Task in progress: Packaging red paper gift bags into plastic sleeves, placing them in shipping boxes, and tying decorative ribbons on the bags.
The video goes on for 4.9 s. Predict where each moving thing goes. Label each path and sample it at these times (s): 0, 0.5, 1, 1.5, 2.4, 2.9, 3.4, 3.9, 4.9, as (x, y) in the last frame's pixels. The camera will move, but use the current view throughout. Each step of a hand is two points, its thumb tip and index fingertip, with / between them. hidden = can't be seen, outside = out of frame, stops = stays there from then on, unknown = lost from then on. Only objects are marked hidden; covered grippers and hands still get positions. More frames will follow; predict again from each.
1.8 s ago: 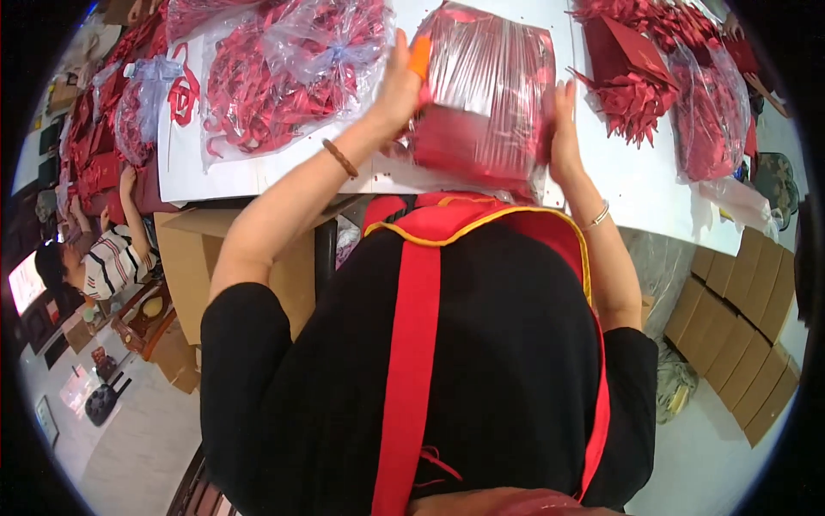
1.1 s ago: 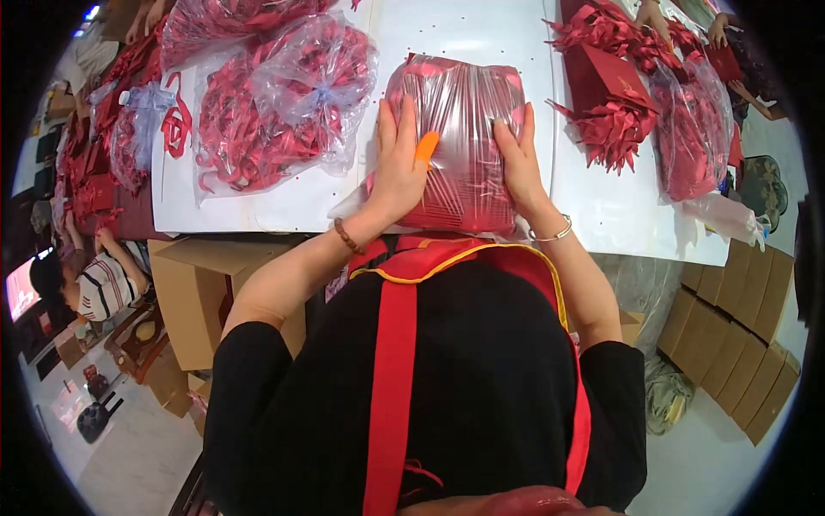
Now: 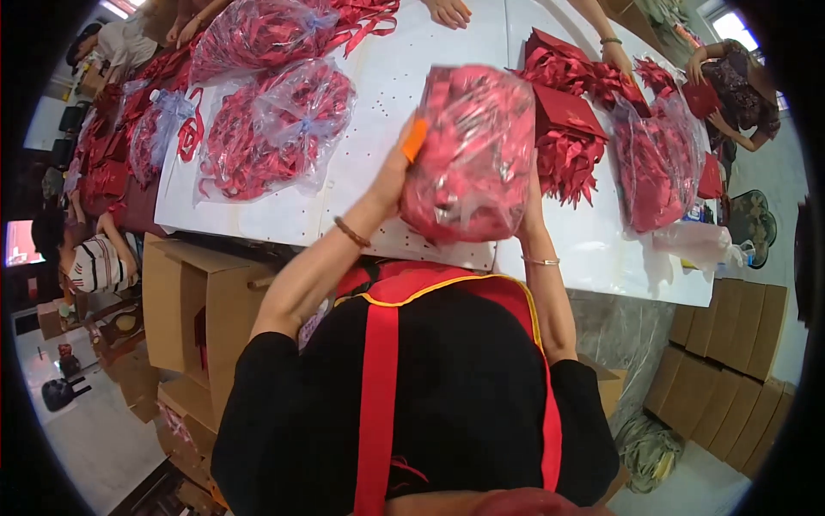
plastic-wrapped bundle of red gift bags: (470, 152) (435, 160) (427, 162) (420, 158) (433, 167) (435, 161) (453, 164) (478, 176) (422, 187)
left hand: (417, 128)/(430, 117) (404, 131)/(386, 104) (480, 201)/(474, 148) (478, 204)/(473, 153) (408, 93)/(406, 74) (446, 169)/(457, 126) (397, 149)/(407, 143) (416, 145)/(441, 142) (405, 122)/(387, 100)
right hand: (535, 154)/(503, 145) (501, 147)/(496, 134) (439, 98)/(425, 85) (434, 100)/(431, 80) (479, 93)/(506, 95) (475, 145)/(499, 130) (474, 140)/(503, 118) (559, 162)/(544, 157) (467, 113)/(489, 112)

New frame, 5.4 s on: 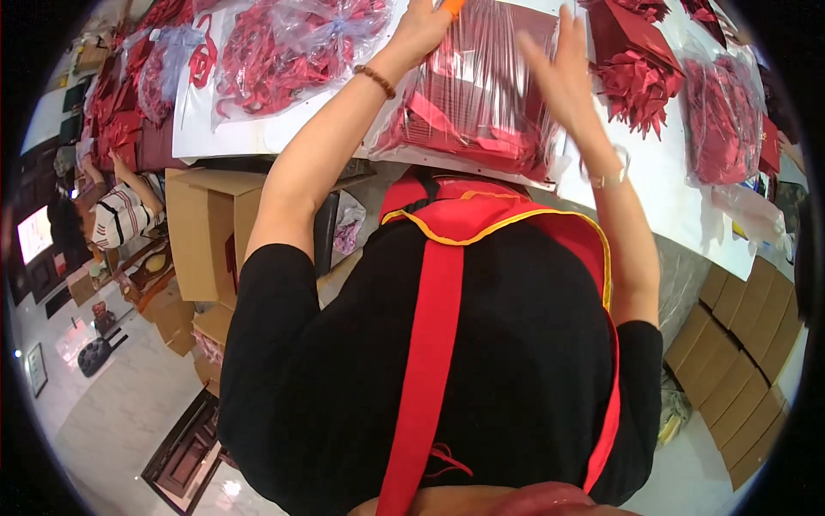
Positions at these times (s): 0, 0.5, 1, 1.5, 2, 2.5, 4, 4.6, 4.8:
plastic-wrapped bundle of red gift bags: (480, 88) (489, 75) (485, 78) (491, 76) (471, 89) (483, 100) (496, 107) (502, 118) (504, 135)
left hand: (454, 4)/outside (454, 74)/(426, 44) (464, 39)/(419, 14) (383, 58)/(398, 64) (377, 73)/(400, 82) unknown
right hand: (511, 45)/(564, 6) (516, 91)/(551, 65) (546, 32)/(564, 34) (574, 71)/(554, 73) (530, 69)/(518, 71) (537, 64)/(538, 56) (507, 196)/(508, 186) (481, 191)/(484, 184) (477, 202)/(478, 196)

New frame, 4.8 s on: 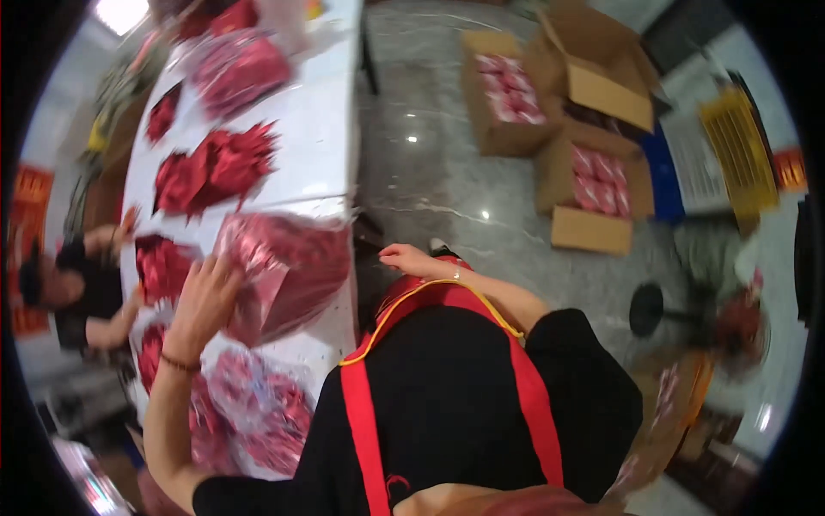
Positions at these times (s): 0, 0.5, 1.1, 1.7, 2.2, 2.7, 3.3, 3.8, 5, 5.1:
plastic-wrapped bundle of red gift bags: (284, 273) (296, 270) (332, 231) (443, 124) (522, 67) (496, 86) (488, 155) (549, 221) (567, 280) (567, 282)
open cardboard shipping box: (599, 62) (599, 62) (599, 62) (599, 62) (574, 63) (622, 81) (636, 212) (588, 289) (580, 287) (580, 287)
left hand: (231, 290)/(235, 276) (241, 294)/(241, 289) (262, 256)/(255, 248) (381, 108)/(361, 108) (501, 56)/(501, 52) (466, 66)/(451, 65) (473, 131)/(465, 125) (540, 197)/(537, 189) (579, 282)/(583, 282) (578, 283)/(581, 284)
right hand: (382, 260)/(381, 259) (437, 237)/(436, 239) (519, 110)/(518, 114) (578, 81)/(576, 86) (571, 95)/(570, 104) (608, 131)/(606, 130) (609, 268)/(611, 271) (555, 337)/(561, 343) (561, 299)/(552, 289) (563, 300)/(555, 291)

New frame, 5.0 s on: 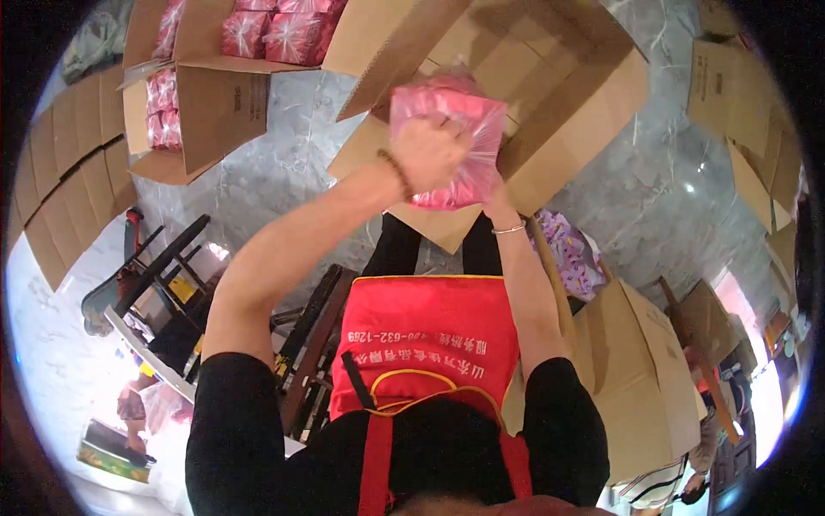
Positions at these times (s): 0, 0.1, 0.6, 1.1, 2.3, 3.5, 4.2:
plastic-wrapped bundle of red gift bags: (447, 142) (456, 133) (439, 108) (422, 109) (410, 119) stops
left hand: (445, 158)/(451, 144) (456, 142)/(462, 131) (448, 109)/(441, 105) (424, 113)/(417, 109) (238, 409)/(232, 402) (246, 429)/(243, 423) (262, 427)/(256, 419)
right hand: (490, 150)/(467, 145) (498, 143)/(475, 139) (495, 118)/(479, 121) (467, 113)/(447, 117) (388, 228)/(396, 212) (235, 259)/(238, 260) (330, 288)/(340, 276)

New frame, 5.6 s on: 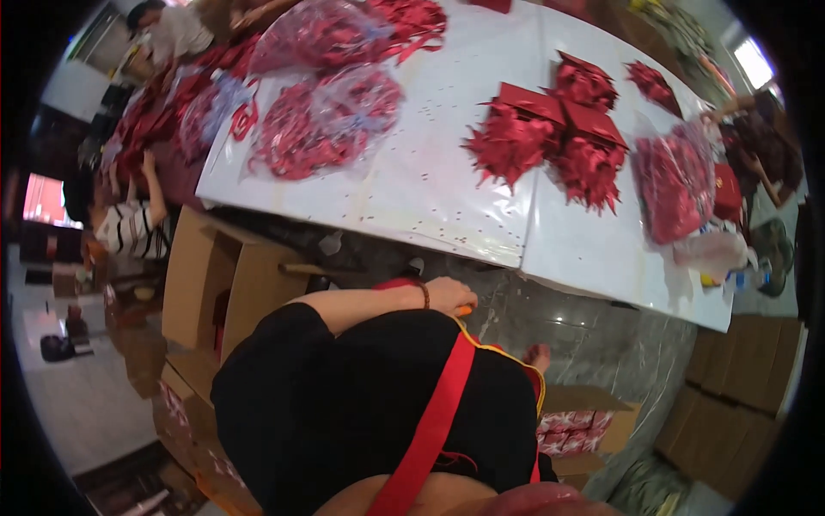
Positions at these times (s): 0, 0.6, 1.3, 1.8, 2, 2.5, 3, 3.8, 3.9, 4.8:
stack of red gift bags with ribbons: (516, 132) (516, 132) (516, 132) (519, 137) (524, 137) (526, 143) (557, 164) (567, 152) stops
stack of red gift bags with ribbons: (584, 83) (584, 83) (584, 83) (584, 83) (584, 83) (584, 83) (584, 83) (593, 92) (591, 91) (601, 103)
left hand: (467, 312)/(471, 307) (399, 223)/(405, 218) (508, 74)/(495, 65) (518, 114)/(500, 95) (524, 103)/(512, 82) (533, 119)/(528, 113) (563, 136)/(557, 120) (590, 113)/(595, 90) (588, 115)/(593, 93) (606, 107)/(601, 97)
right hand: (541, 345)/(541, 342) (565, 299)/(567, 298) (590, 290)/(591, 287) (533, 126)/(554, 170) (536, 134)/(558, 173) (537, 139)/(555, 169) (566, 171)/(577, 186) (583, 157)/(595, 167) (583, 158)/(595, 168) (589, 164)/(600, 176)

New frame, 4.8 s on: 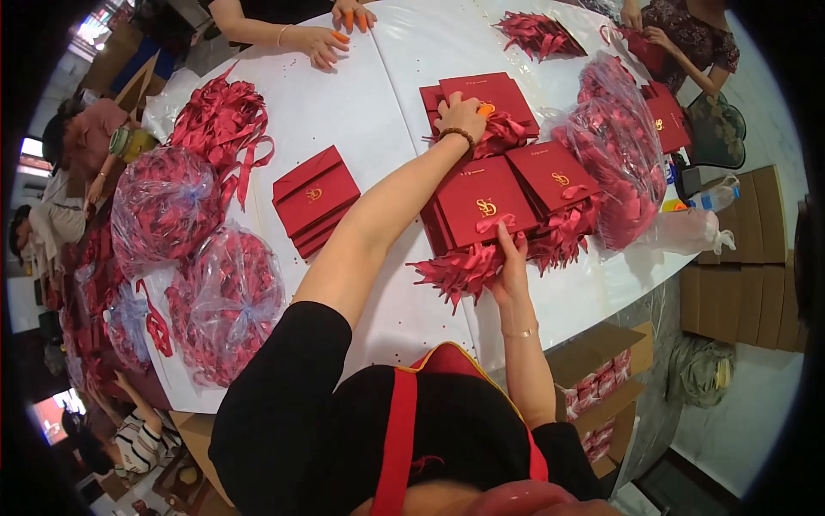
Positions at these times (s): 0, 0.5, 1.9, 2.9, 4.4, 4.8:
stack of red gift bags with ribbons: (482, 114) (482, 113) (475, 116) (460, 128) stops
stack of flat red gift bags without ribbons: (316, 200) (316, 200) (316, 200) (314, 236) (331, 369) (331, 369)
left hand: (490, 114)/(478, 99) (490, 127)/(430, 103) (452, 114)/(442, 110) (292, 236)/(294, 219) (211, 305)/(187, 304) (189, 347)/(183, 335)
right hand: (503, 231)/(519, 221) (506, 93)/(523, 102) (456, 79)/(465, 59) (337, 233)/(337, 219) (274, 320)/(268, 301) (229, 292)/(225, 284)

